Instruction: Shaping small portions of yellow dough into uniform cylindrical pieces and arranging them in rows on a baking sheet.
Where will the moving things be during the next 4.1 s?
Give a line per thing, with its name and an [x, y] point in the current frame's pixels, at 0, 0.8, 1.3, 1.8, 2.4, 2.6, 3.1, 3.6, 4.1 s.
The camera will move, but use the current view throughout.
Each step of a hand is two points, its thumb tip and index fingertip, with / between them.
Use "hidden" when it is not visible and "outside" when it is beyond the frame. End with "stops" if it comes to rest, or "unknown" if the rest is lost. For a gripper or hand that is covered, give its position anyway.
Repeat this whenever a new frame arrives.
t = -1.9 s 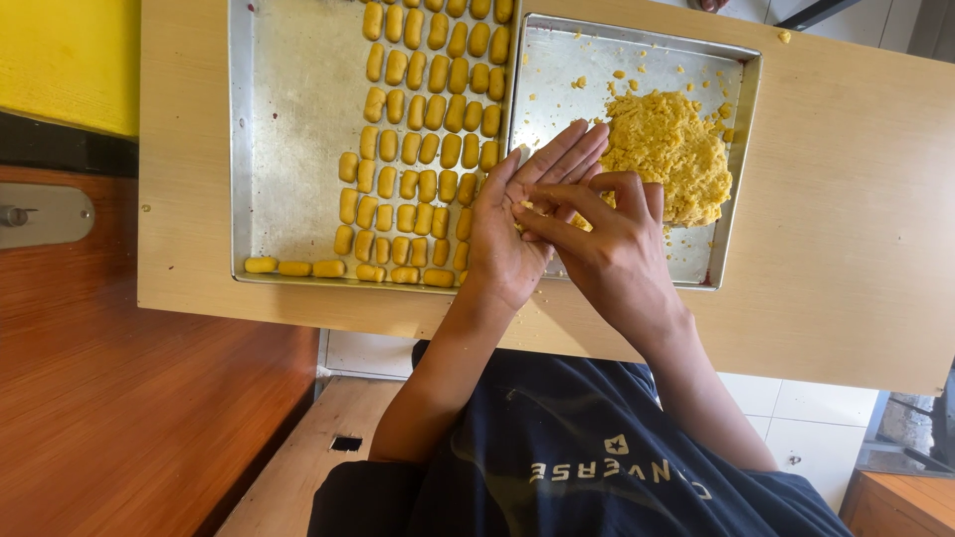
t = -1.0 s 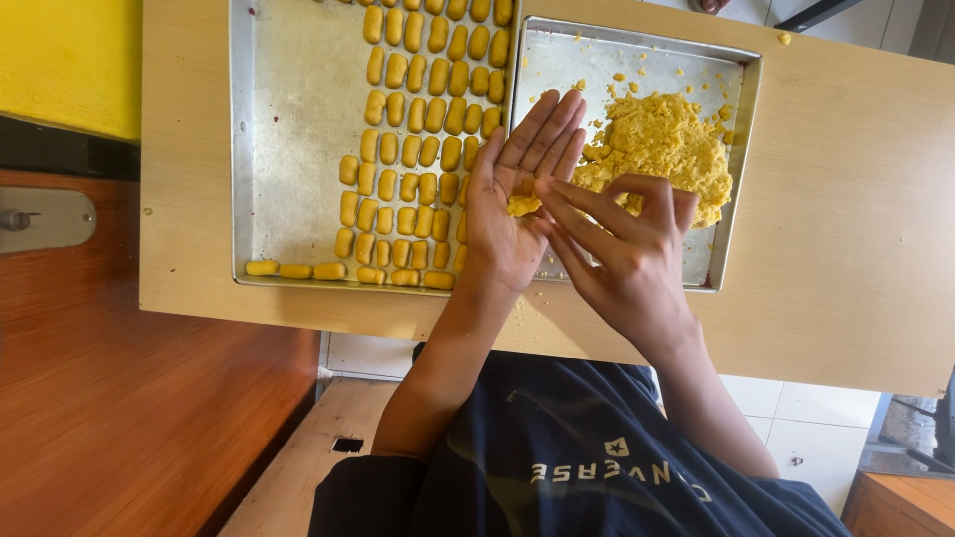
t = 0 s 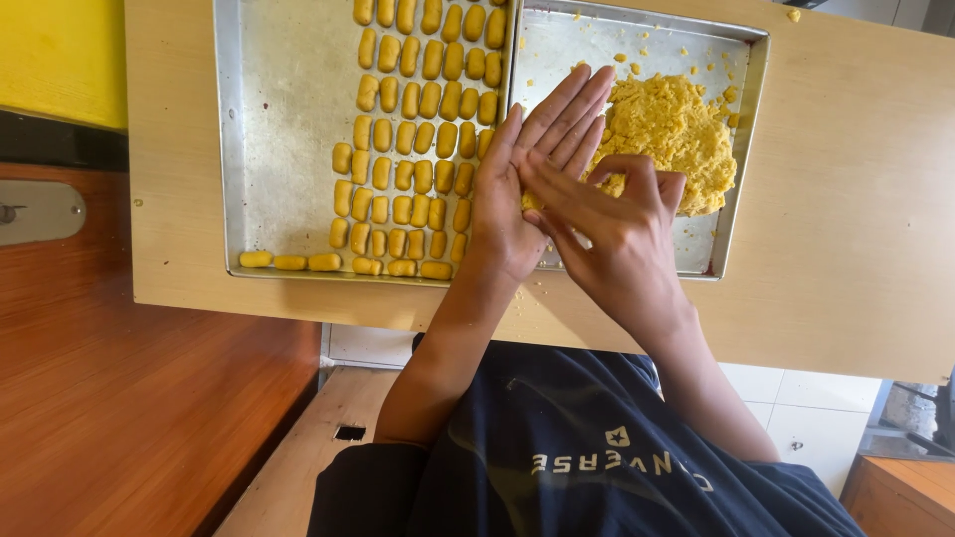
small yellow dough piece: [530, 200] [528, 177] [543, 189] [550, 194] [559, 176] [570, 180] [567, 172] [546, 176] [536, 201]
left hand: [519, 107]/[587, 71] [521, 103]/[579, 70] [525, 109]/[596, 77] [525, 110]/[600, 84] [551, 123]/[619, 103] [538, 116]/[611, 94] [547, 117]/[616, 94] [531, 114]/[602, 89] [527, 116]/[601, 85]
right hand: [532, 211]/[527, 163] [530, 219]/[523, 161] [595, 223]/[548, 179] [625, 237]/[555, 200] [607, 237]/[551, 152] [650, 232]/[570, 174] [635, 240]/[569, 153] [618, 272]/[538, 189] [573, 333]/[507, 233]

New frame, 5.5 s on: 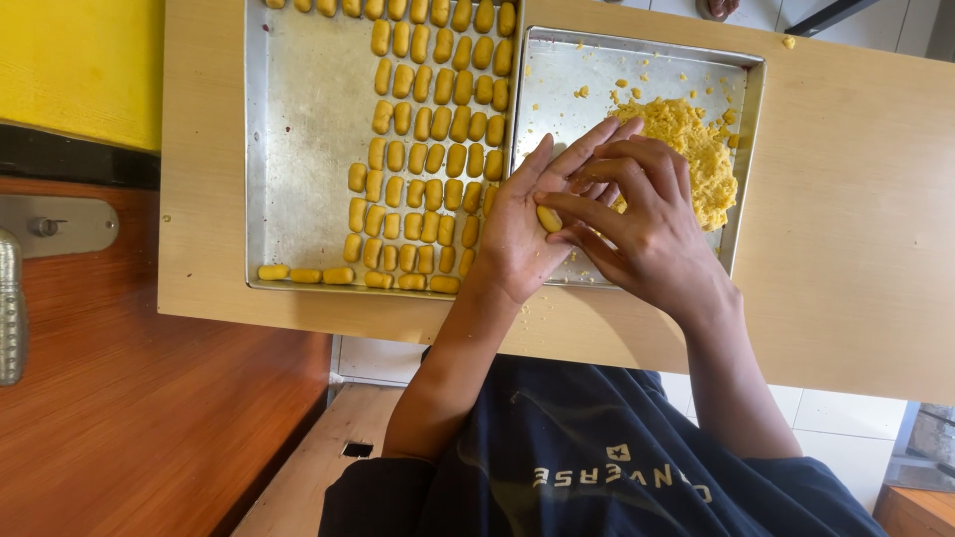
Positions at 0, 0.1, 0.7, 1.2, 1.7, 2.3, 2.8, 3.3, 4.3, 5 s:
small yellow dough piece: [548, 218] [548, 217] [542, 220] [500, 158] [351, 132] [352, 141] [359, 150] stops
left hand: [551, 136]/[623, 122] [552, 137]/[624, 121] [549, 139]/[619, 123] [523, 155]/[575, 141] [541, 162]/[580, 147] [533, 164]/[574, 148] [537, 162]/[579, 146] [514, 159]/[568, 131] [517, 145]/[571, 111] [508, 150]/[561, 113]
right hand: [556, 225]/[546, 194] [557, 216]/[549, 194] [558, 222]/[538, 199] [500, 184]/[497, 136] [346, 148]/[355, 116] [379, 120]/[349, 140] [390, 125]/[331, 130] [611, 98]/[576, 90] [640, 148]/[610, 130] [574, 255]/[584, 230]

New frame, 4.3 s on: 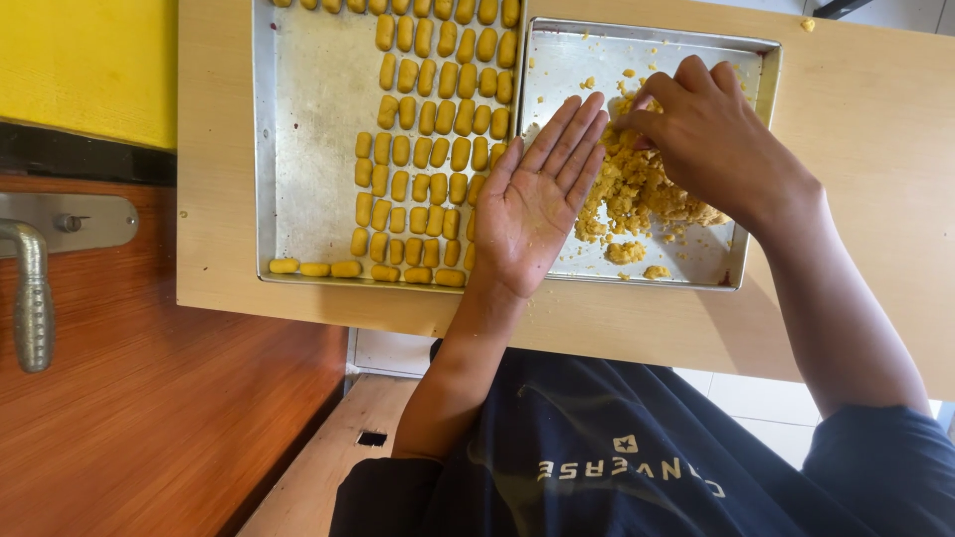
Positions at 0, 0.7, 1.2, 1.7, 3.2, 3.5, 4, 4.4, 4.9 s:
small yellow dough piece: hidden hidden hidden hidden [526, 209] [531, 211] [535, 212] [545, 216] [566, 224]
tiny yellow dough crumb: [655, 272] [655, 272] [655, 272] [655, 272] [655, 272] [655, 272] [656, 266] [654, 260] [598, 227]
left hand: [518, 137]/[575, 101] [509, 142]/[565, 104] [507, 145]/[559, 108] [549, 147]/[612, 127] [490, 142]/[546, 116] [498, 144]/[552, 117] [505, 146]/[558, 119] [517, 147]/[571, 123] [550, 154]/[602, 132]
right hand: [648, 138]/[617, 120] [579, 248]/[589, 223] [593, 246]/[581, 235] [555, 235]/[553, 218] [651, 235]/[650, 228] [679, 261]/[672, 252] [661, 271]/[661, 259] [668, 267]/[666, 259] [609, 235]/[610, 215]

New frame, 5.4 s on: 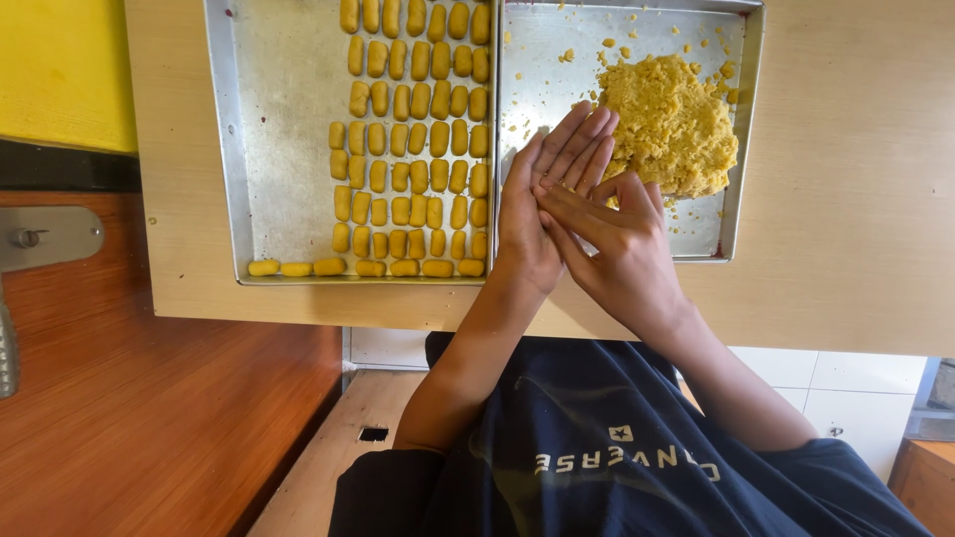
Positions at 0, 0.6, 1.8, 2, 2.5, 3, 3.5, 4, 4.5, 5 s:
small yellow dough piece: [546, 199] [538, 190] [540, 189] [540, 190] [535, 185] [532, 180] [537, 179] [537, 200] [527, 192] [522, 201]
left hand: [542, 133]/[588, 108] [506, 125]/[563, 90] [506, 121]/[586, 87] [505, 114]/[587, 84] [498, 107]/[587, 78] [490, 109]/[568, 69] [490, 109]/[571, 69] [518, 114]/[600, 89] [479, 116]/[550, 73] [484, 123]/[552, 79]
right hand: [548, 215]/[540, 196] [582, 214]/[578, 193] [558, 225]/[555, 161] [546, 246]/[545, 161] [543, 252]/[535, 156] [562, 216]/[572, 148] [558, 205]/[569, 164] [560, 194]/[540, 185] [541, 216]/[543, 175] [523, 205]/[520, 186]

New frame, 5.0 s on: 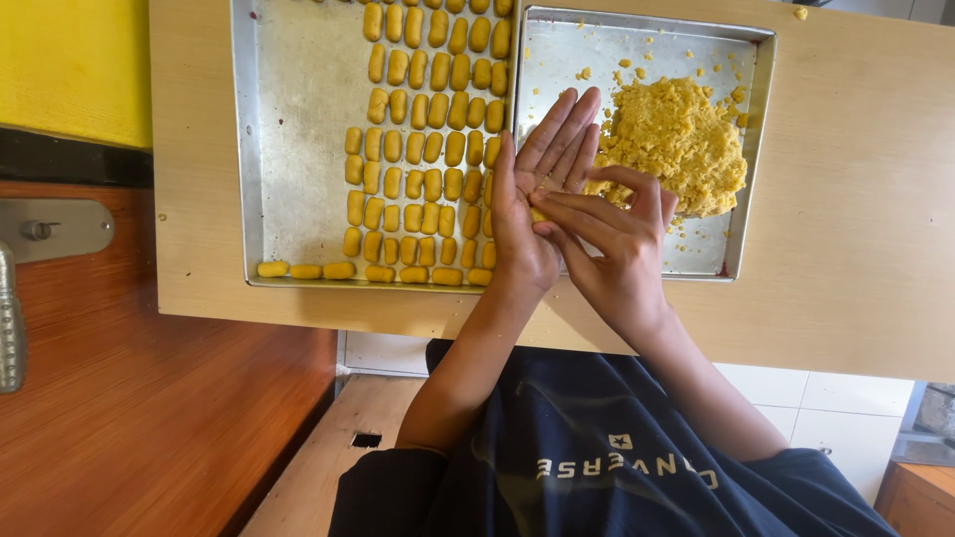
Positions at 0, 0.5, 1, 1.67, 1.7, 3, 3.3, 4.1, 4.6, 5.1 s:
small yellow dough piece: [539, 213] [535, 208] [552, 208] [575, 208] [571, 213] [560, 218] [567, 220] [585, 225] [574, 233] [582, 224]
left hand: [505, 136]/[574, 96] [507, 127]/[568, 85] [542, 127]/[613, 101] [554, 138]/[614, 111] [555, 140]/[614, 112] [548, 140]/[603, 109] [555, 149]/[609, 111] [553, 164]/[614, 122] [559, 160]/[619, 122] [552, 158]/[609, 120]
right hand: [540, 218]/[539, 199] [543, 248]/[536, 196] [602, 289]/[547, 228] [607, 256]/[572, 177] [596, 257]/[568, 167] [609, 299]/[554, 229] [619, 302]/[562, 215] [627, 298]/[584, 197] [606, 301]/[573, 197] [597, 326]/[558, 239]

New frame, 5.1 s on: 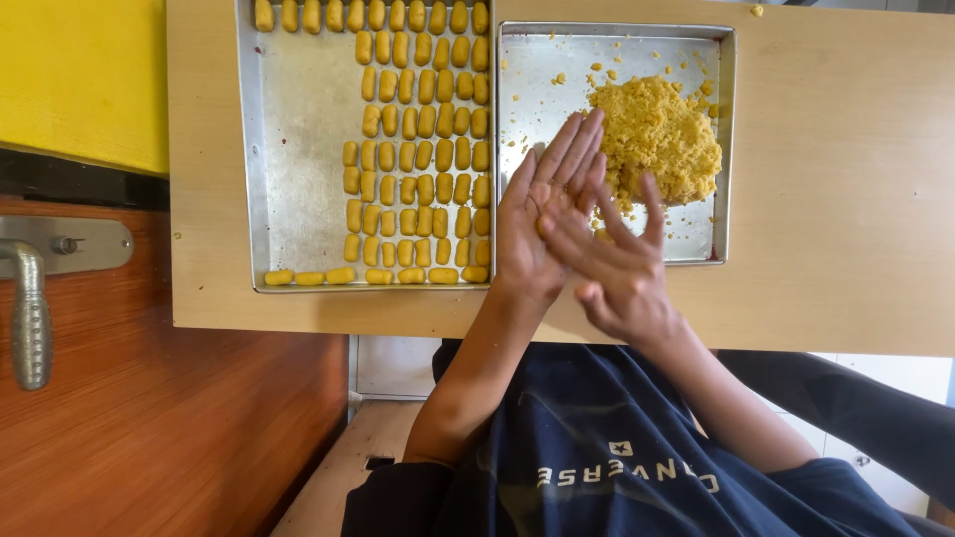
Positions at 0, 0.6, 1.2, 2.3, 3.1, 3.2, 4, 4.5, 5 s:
small yellow dough piece: [559, 207] [568, 196] [577, 196] [559, 202] [563, 192] [548, 218] [550, 217] [552, 217] hidden
right hand: [578, 299]/[537, 223] [604, 249]/[570, 178] [613, 242]/[577, 164] [606, 258]/[565, 187] [603, 253]/[566, 178] [551, 338]/[530, 252] [553, 319]/[520, 217] [563, 327]/[518, 233] [566, 310]/[522, 206]

